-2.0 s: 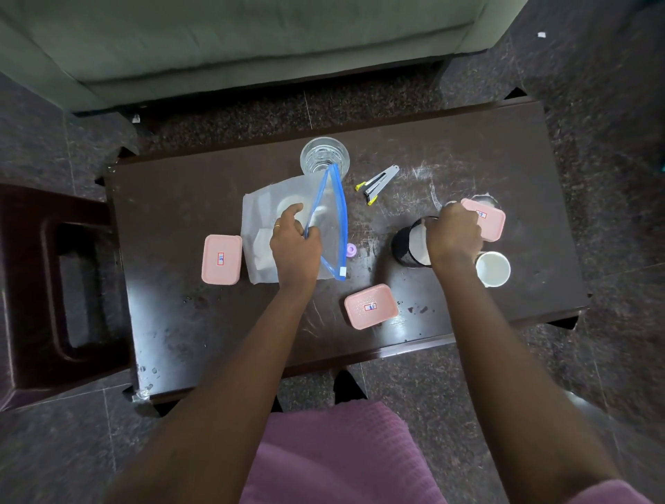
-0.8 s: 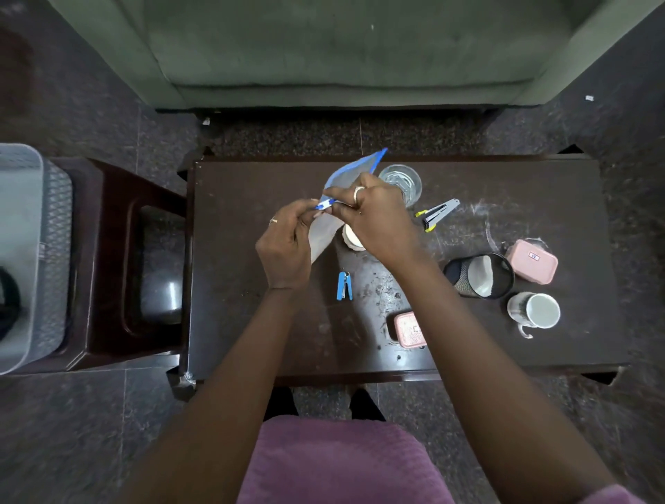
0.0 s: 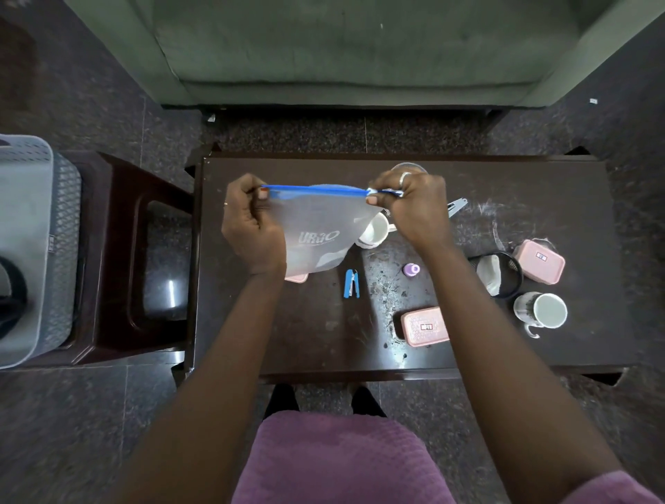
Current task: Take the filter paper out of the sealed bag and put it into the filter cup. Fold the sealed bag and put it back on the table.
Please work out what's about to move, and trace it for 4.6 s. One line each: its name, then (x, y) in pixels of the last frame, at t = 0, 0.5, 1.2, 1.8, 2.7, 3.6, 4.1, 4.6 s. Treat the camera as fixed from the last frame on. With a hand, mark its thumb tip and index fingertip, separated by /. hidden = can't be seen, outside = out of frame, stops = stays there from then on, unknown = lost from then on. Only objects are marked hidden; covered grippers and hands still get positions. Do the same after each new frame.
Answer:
clear zip bag with blue seal: (317, 229) (323, 240) (321, 217) (319, 231) (298, 213) (267, 206) (259, 206) (259, 206)
left hand: (254, 194)/(259, 183) (275, 192)/(275, 180) (270, 224)/(271, 241) (268, 228)/(276, 243) (237, 209)/(238, 202) (254, 222)/(231, 195) (352, 197)/(356, 173) (459, 222)/(464, 195)
right hand: (369, 201)/(371, 189) (301, 204)/(304, 182) (355, 167)/(385, 141) (358, 226)/(381, 188) (341, 187)/(341, 190) (299, 210)/(296, 188) (366, 207)/(364, 195) (454, 286)/(479, 247)

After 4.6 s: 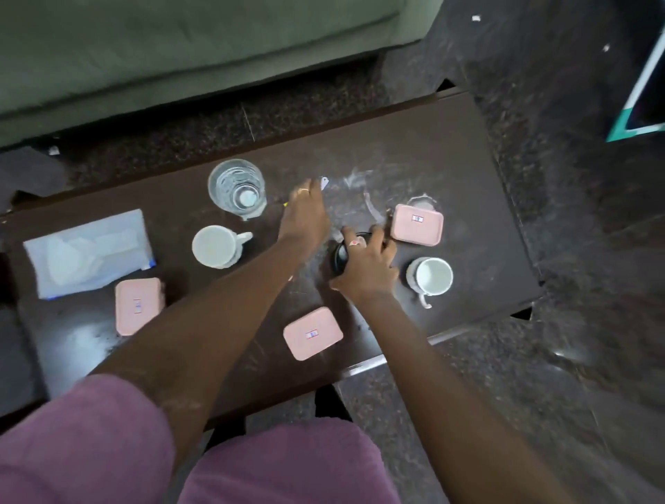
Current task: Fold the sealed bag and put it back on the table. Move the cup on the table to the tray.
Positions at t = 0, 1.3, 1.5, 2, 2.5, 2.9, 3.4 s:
black mesh cup: (351, 255) (289, 177) (281, 173) (280, 166) (280, 167) (290, 170) (290, 170)
white folded filter paper: hidden (287, 177) (280, 172) (280, 165) (280, 167) (291, 168) (291, 168)
grey clip with yellow tips: (320, 186) (309, 255) stops
left hand: (318, 208)/(316, 177) (265, 200)/(204, 149) (265, 201)/(225, 155) (260, 194)/(219, 151) (261, 192)/(215, 149) (264, 244)/(221, 210) (246, 251)/(192, 221)
right hand: (328, 283)/(344, 231) (287, 211)/(287, 147) (281, 204)/(277, 141) (282, 196)/(274, 136) (279, 201)/(273, 131) (313, 258)/(319, 211) (398, 274)/(422, 253)

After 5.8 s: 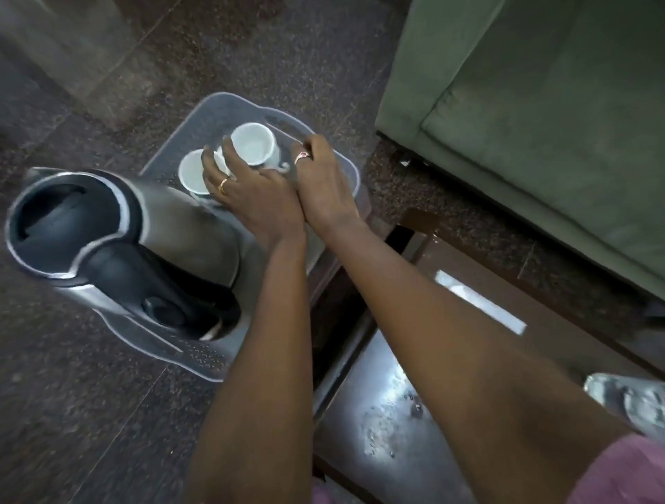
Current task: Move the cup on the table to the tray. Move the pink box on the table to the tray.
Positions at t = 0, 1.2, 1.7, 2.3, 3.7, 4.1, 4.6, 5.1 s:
pink lidded box: hidden (477, 395) (460, 323) (276, 206) (252, 203) stops
pink lidded box: hidden outside (542, 428) (317, 187) (316, 181) stops
grey clip with yellow tips: outside outside outside outside outside outside (617, 490) outside
left hand: (251, 174)/(220, 144) (484, 420)/(456, 373) (468, 350)/(432, 304) (296, 218)/(246, 203) (456, 322)/(462, 290) (626, 480)/(634, 451) outside/(646, 480) (628, 499)/(628, 473)
right hand: (295, 153)/(291, 150) outside (502, 432)/(540, 407) (305, 223)/(321, 181) (470, 341)/(468, 327) (632, 503)/(622, 500) outside outside

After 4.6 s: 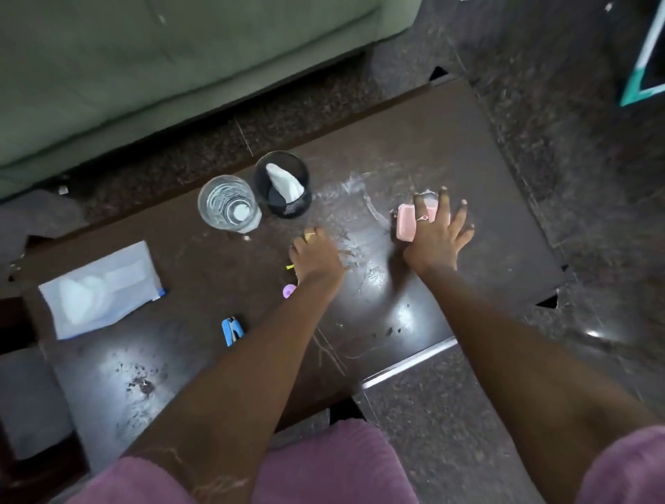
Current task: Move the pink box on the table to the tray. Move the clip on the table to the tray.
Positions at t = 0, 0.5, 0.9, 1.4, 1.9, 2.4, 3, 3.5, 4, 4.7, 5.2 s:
pink lidded box: (416, 221) (388, 241) (317, 265) (54, 320) outside outside outside outside stops
grey clip with yellow tips: (294, 267) (329, 257) (277, 254) outside outside outside outside outside stops
small blue clip: (232, 331) (232, 331) (232, 331) (232, 331) (232, 331) (232, 331) (232, 331) (232, 331) (232, 331) (223, 326) outside
small purple bottle: (289, 291) (289, 291) (289, 291) (289, 291) (289, 291) (289, 291) (289, 291) (289, 291) (289, 291) (260, 307) outside
left hand: (335, 256)/(318, 232) (316, 259)/(309, 240) (270, 263)/(261, 250) outside outside outside outside outside (206, 354)/(191, 340) (226, 334)/(210, 326) outside
right hand: (413, 248)/(418, 199) (392, 259)/(400, 217) (317, 291)/(324, 254) (61, 356)/(36, 306) outside outside outside outside (238, 336)/(235, 314) (268, 305)/(263, 302) outside

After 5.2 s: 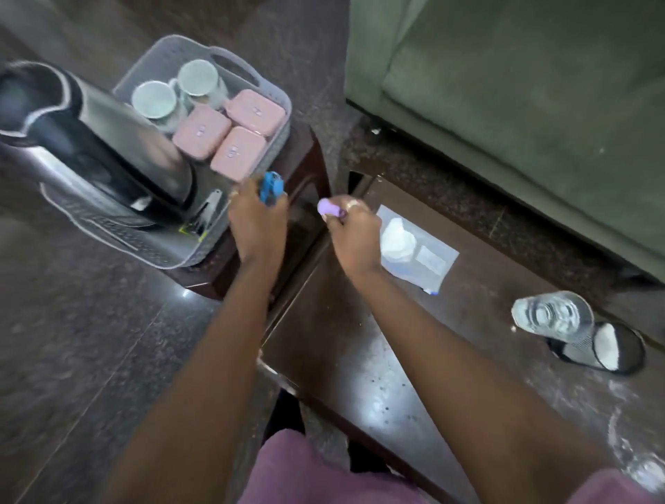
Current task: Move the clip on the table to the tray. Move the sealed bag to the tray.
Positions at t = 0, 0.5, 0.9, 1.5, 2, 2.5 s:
clear zip bag with blue seal: (416, 249) (416, 249) (416, 249) (416, 249) (409, 249) (402, 235)
small blue clip: (271, 187) (209, 167) (206, 173) (200, 183) stops
small purple bottle: (329, 209) (229, 182) (231, 187) stops
left hand: (280, 191)/(262, 177) (205, 178)/(196, 171) (206, 178)/(198, 174) (360, 220)/(365, 203) (382, 236)/(366, 222) (369, 217)/(359, 217)
right hand: (334, 214)/(331, 207) (229, 177)/(232, 175) (230, 181)/(231, 185) (404, 254)/(417, 244) (424, 271)/(438, 284) (435, 253)/(443, 249)

